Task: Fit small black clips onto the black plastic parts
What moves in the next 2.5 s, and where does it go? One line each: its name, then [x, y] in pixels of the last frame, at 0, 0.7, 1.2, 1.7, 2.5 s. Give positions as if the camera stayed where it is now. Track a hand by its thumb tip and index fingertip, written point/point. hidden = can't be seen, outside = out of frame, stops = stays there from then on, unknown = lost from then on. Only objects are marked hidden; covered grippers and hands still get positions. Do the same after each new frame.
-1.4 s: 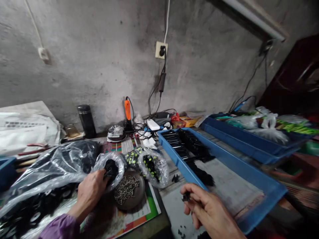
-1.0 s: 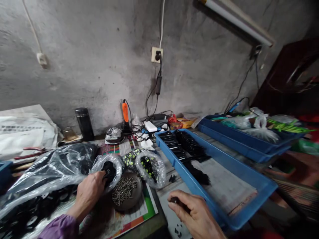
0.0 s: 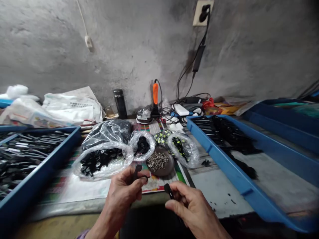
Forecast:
black plastic base part: [168, 190] [148, 194] [143, 209] [139, 219] [138, 223]
small round black plastic piece: [138, 170] [140, 203] [125, 204] stops
left hand: [147, 177]/[143, 179] [148, 212]/[144, 214] [137, 208]/[137, 209] [137, 211]/[135, 212] [138, 211]/[137, 214]
right hand: [166, 200]/[168, 201] [146, 205]/[148, 208] [143, 219]/[141, 215] [139, 229]/[136, 229] [137, 229]/[135, 238]

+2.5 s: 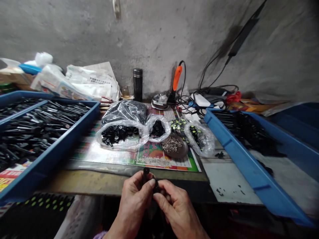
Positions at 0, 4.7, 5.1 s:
black plastic base part: [156, 188] [142, 184] [149, 194]
black plastic stem with round head: hidden [156, 171] [158, 184]
left hand: [160, 179]/[155, 182] [142, 186]/[143, 195] [151, 197]/[151, 204]
right hand: [156, 192]/[153, 198] [155, 169]/[152, 170] [159, 182]/[155, 181]

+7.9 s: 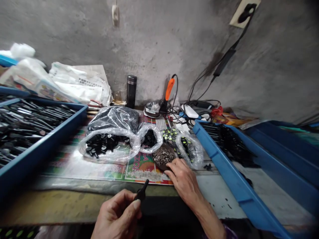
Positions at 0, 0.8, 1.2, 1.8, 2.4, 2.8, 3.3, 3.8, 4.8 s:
black plastic base part: hidden [142, 204] [141, 206] [145, 209] [154, 220] [146, 210] [145, 210] [150, 211] [147, 210]
black plastic stem with round head: hidden [146, 195] [145, 197] [150, 201] [156, 216] [150, 202] [150, 201] [155, 201] [152, 201]
right hand: [168, 169]/[166, 169] [150, 204]/[148, 212] [145, 206]/[148, 211] [142, 207]/[146, 212] [157, 201]/[152, 213] [150, 199]/[146, 202] [145, 207]/[146, 205] [152, 207]/[152, 206] [149, 208]/[150, 206]

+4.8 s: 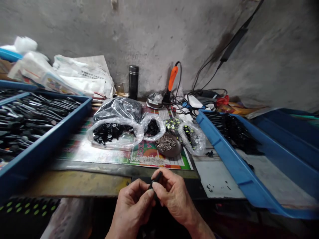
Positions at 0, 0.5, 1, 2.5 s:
black plastic stem with round head: [156, 180] [157, 185] [156, 181] [154, 188]
right hand: [152, 185]/[153, 184] [157, 174]/[156, 185] [152, 185]/[152, 184] [154, 175]/[153, 186]

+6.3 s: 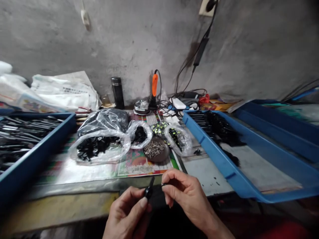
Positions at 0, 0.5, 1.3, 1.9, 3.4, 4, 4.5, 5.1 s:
black plastic base part: [148, 195] [139, 203] [137, 205] [138, 207] [138, 205] [133, 206] stops
black plastic stem with round head: [150, 187] [142, 195] [140, 197] [141, 198] [141, 197] [135, 198] stops
small black clip: [163, 184] [142, 203] [139, 205] [140, 206] [138, 205] [133, 205] stops
left hand: [151, 196]/[146, 198] [140, 205]/[140, 205] [138, 209]/[138, 210] [139, 210]/[140, 211] [139, 211]/[140, 210] [134, 210]/[136, 208] [133, 211]/[135, 208] [131, 214]/[136, 211]
right hand: [161, 186]/[163, 186] [140, 204]/[146, 206] [137, 205]/[143, 204] [138, 206]/[146, 205] [141, 203]/[148, 192] [137, 210]/[137, 205] [131, 208]/[138, 176] [131, 204]/[137, 175]

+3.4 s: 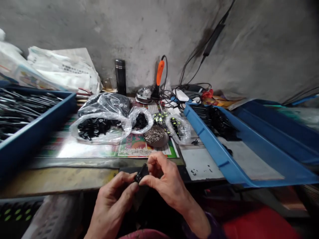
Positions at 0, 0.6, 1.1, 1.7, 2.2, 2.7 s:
black plastic base part: [138, 179] [134, 179] [133, 180] [134, 180] [130, 180] [130, 176]
black plastic stem with round head: [142, 173] [136, 172] [136, 172] [137, 173] [133, 173] [133, 170]
small black clip: [139, 179] [134, 178] [134, 179] [135, 179] [130, 179] [130, 175]
left hand: [140, 183]/[140, 183] [135, 181]/[136, 182] [134, 182]/[136, 181] [132, 184]/[136, 184] [132, 185]/[133, 184] [132, 183]/[132, 182]
right hand: [141, 178]/[149, 169] [138, 181]/[137, 178] [132, 180]/[139, 155] [132, 177]/[139, 154] [132, 178]/[139, 170] [131, 177]/[135, 184]

